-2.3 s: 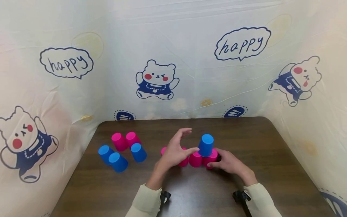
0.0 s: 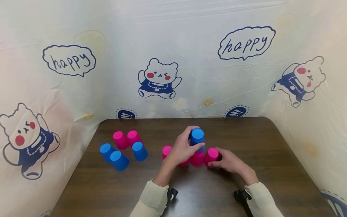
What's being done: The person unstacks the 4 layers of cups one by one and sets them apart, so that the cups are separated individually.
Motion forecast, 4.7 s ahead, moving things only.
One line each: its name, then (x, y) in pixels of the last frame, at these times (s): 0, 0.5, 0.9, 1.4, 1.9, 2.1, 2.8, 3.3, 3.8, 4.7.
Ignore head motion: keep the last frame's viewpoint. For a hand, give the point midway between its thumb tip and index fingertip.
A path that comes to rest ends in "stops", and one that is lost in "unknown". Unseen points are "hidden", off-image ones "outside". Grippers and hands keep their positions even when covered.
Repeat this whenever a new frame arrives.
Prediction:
blue plastic cup: (197, 139) (180, 136) (152, 141) (134, 156) (121, 169) (118, 173) (111, 176) (110, 176) stops
left hand: (197, 137) (177, 133) (149, 137) (132, 152) (118, 165) (115, 168) (108, 170) (107, 170) (97, 162) (153, 151)

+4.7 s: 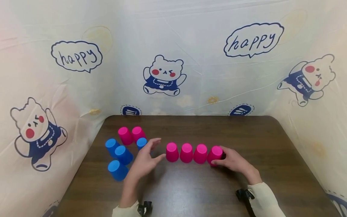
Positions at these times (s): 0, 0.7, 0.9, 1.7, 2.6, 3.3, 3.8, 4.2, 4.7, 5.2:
pink plastic cup: (172, 152) (173, 151) (173, 152) (166, 153) (148, 160) (137, 163) stops
left hand: (157, 148) (170, 151) (170, 151) (163, 152) (144, 158) (132, 162) (132, 161) (131, 156) (132, 143) (165, 143)

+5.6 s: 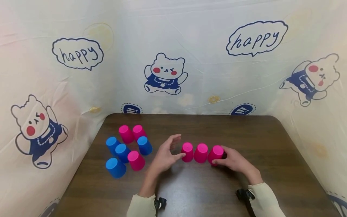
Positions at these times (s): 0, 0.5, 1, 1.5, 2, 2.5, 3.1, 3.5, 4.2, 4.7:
pink plastic cup: (187, 152) (187, 151) (188, 151) (186, 151) (175, 142) (166, 135) (161, 131) stops
left hand: (178, 146) (185, 148) (186, 149) (185, 149) (172, 139) (163, 132) (158, 129) stops

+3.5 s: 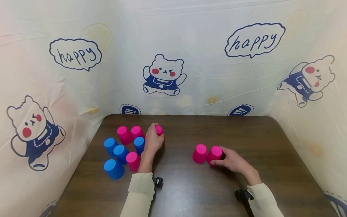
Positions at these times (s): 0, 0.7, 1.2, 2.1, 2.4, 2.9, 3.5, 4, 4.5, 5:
pink plastic cup: (200, 154) (200, 154) (200, 154) (200, 154) (200, 154) (200, 154) (202, 153) (202, 153) (197, 151) (188, 149)
left hand: (156, 130) (156, 130) (157, 128) (175, 130) (187, 140) (199, 148) (201, 149) (201, 150) (195, 149) (187, 147)

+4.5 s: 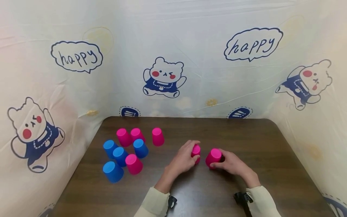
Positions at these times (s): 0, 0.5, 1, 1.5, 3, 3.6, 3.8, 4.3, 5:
pink plastic cup: (196, 153) (188, 151) (173, 151) (164, 150) (159, 148) stops
left hand: (195, 151) (186, 149) (171, 148) (161, 146) (157, 144) (160, 140) (170, 142) (201, 153) (211, 155)
right hand: (207, 160) (207, 160) (207, 161) (207, 161) (207, 161) (207, 161) (207, 161) (208, 160) (215, 160)

